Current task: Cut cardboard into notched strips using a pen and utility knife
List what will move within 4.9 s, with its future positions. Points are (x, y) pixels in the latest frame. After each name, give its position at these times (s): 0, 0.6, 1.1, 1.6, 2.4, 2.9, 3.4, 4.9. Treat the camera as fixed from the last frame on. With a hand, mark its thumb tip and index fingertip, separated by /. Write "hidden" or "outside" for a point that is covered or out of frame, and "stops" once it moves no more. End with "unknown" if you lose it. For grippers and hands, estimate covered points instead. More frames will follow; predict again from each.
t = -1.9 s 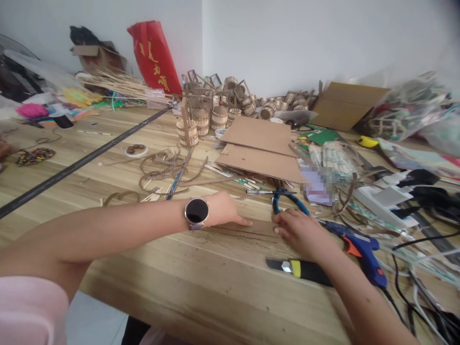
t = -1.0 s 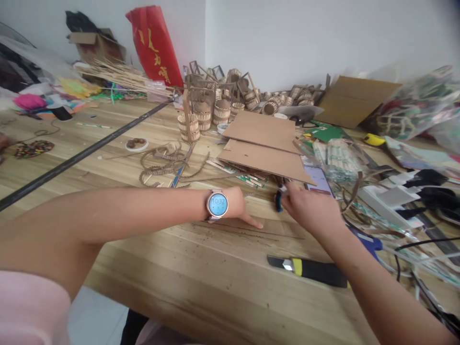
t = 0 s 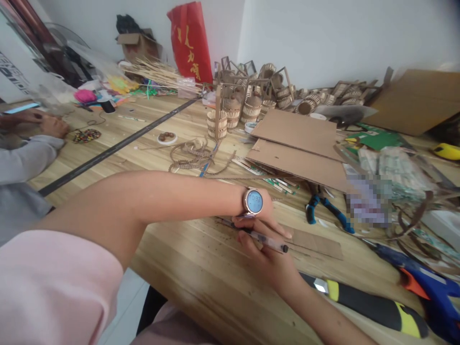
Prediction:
clear pen: (259, 237) (251, 234) (260, 237) (285, 248) (376, 269) (378, 269) (347, 257) (298, 210)
left hand: (259, 223)/(276, 222) (250, 224)/(278, 233) (250, 226)/(275, 233) unknown
right hand: (243, 230)/(236, 230) (237, 230)/(232, 230) (244, 232)/(238, 232) (264, 240)/(258, 239) (346, 261)/(340, 264) (348, 259)/(339, 259) (319, 248)/(310, 250) (320, 232)/(317, 228)

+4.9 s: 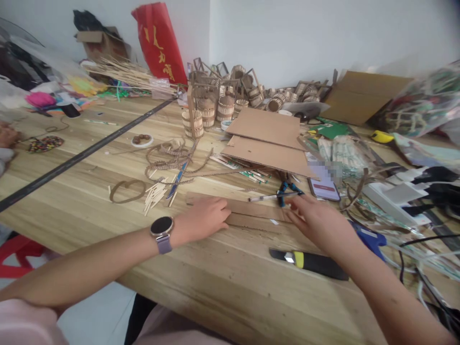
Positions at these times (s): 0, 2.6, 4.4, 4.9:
black and yellow utility knife: (310, 263) hidden (243, 232) (245, 235)
narrow cardboard strip: (241, 221) (242, 232) (233, 232) (234, 234)
left hand: (225, 226)/(224, 219) (228, 228)/(231, 225) (243, 209)/(242, 190) (243, 209)/(241, 191)

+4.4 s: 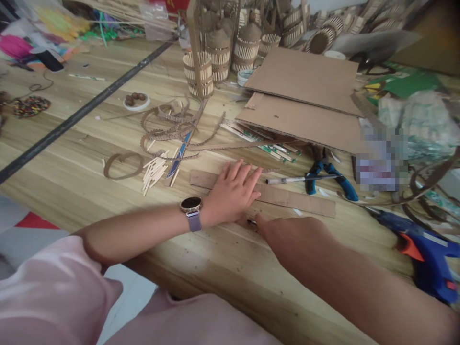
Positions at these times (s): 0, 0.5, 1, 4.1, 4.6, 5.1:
black and yellow utility knife: (257, 224) (259, 227) (266, 231) hidden hidden hidden
narrow cardboard strip: (244, 219) (245, 222) (248, 223) (258, 227) stops
right hand: (286, 236)/(266, 233) (294, 240)/(272, 238) (304, 247)/(277, 240) (351, 271)/(314, 261) unknown

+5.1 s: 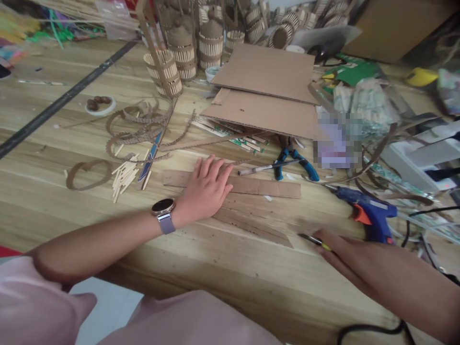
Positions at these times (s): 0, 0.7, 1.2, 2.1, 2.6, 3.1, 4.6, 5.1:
black and yellow utility knife: hidden (241, 218) (240, 217) (251, 223) (258, 223) (252, 224) hidden (337, 250)
narrow cardboard strip: (237, 218) (231, 216) (232, 217) (234, 218) (235, 218) (235, 219) (237, 221) (248, 225)

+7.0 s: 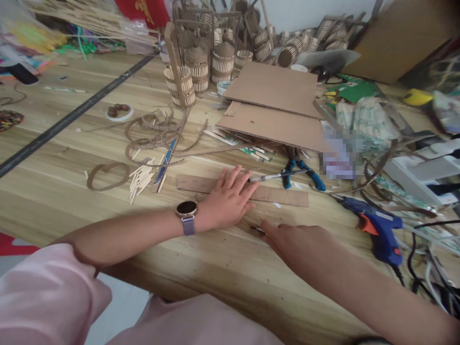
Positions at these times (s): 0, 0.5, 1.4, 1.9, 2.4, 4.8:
black and yellow utility knife: (262, 231) (263, 233) (283, 244) (313, 259) (348, 277) (327, 230)
right hand: (286, 239)/(272, 238) (296, 243)/(273, 241) (321, 256)/(285, 244) unknown

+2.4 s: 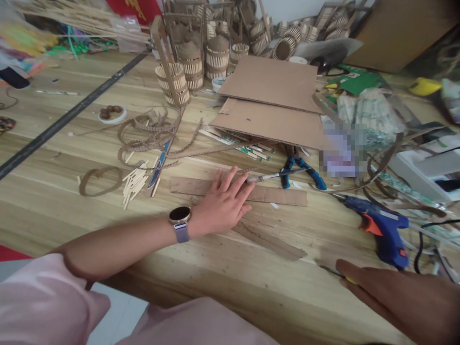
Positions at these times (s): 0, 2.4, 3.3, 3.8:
black and yellow utility knife: (351, 280) (328, 231) (343, 251) (343, 251)
narrow cardboard strip: (250, 231) (248, 230) (239, 238) (238, 238)
left hand: (250, 207)/(252, 184) (249, 205)/(254, 187) (215, 235)/(216, 239) (218, 238)/(219, 238)
right hand: (350, 266)/(335, 264) (333, 239)/(328, 229) (264, 256)/(260, 256) (253, 252)/(249, 248)

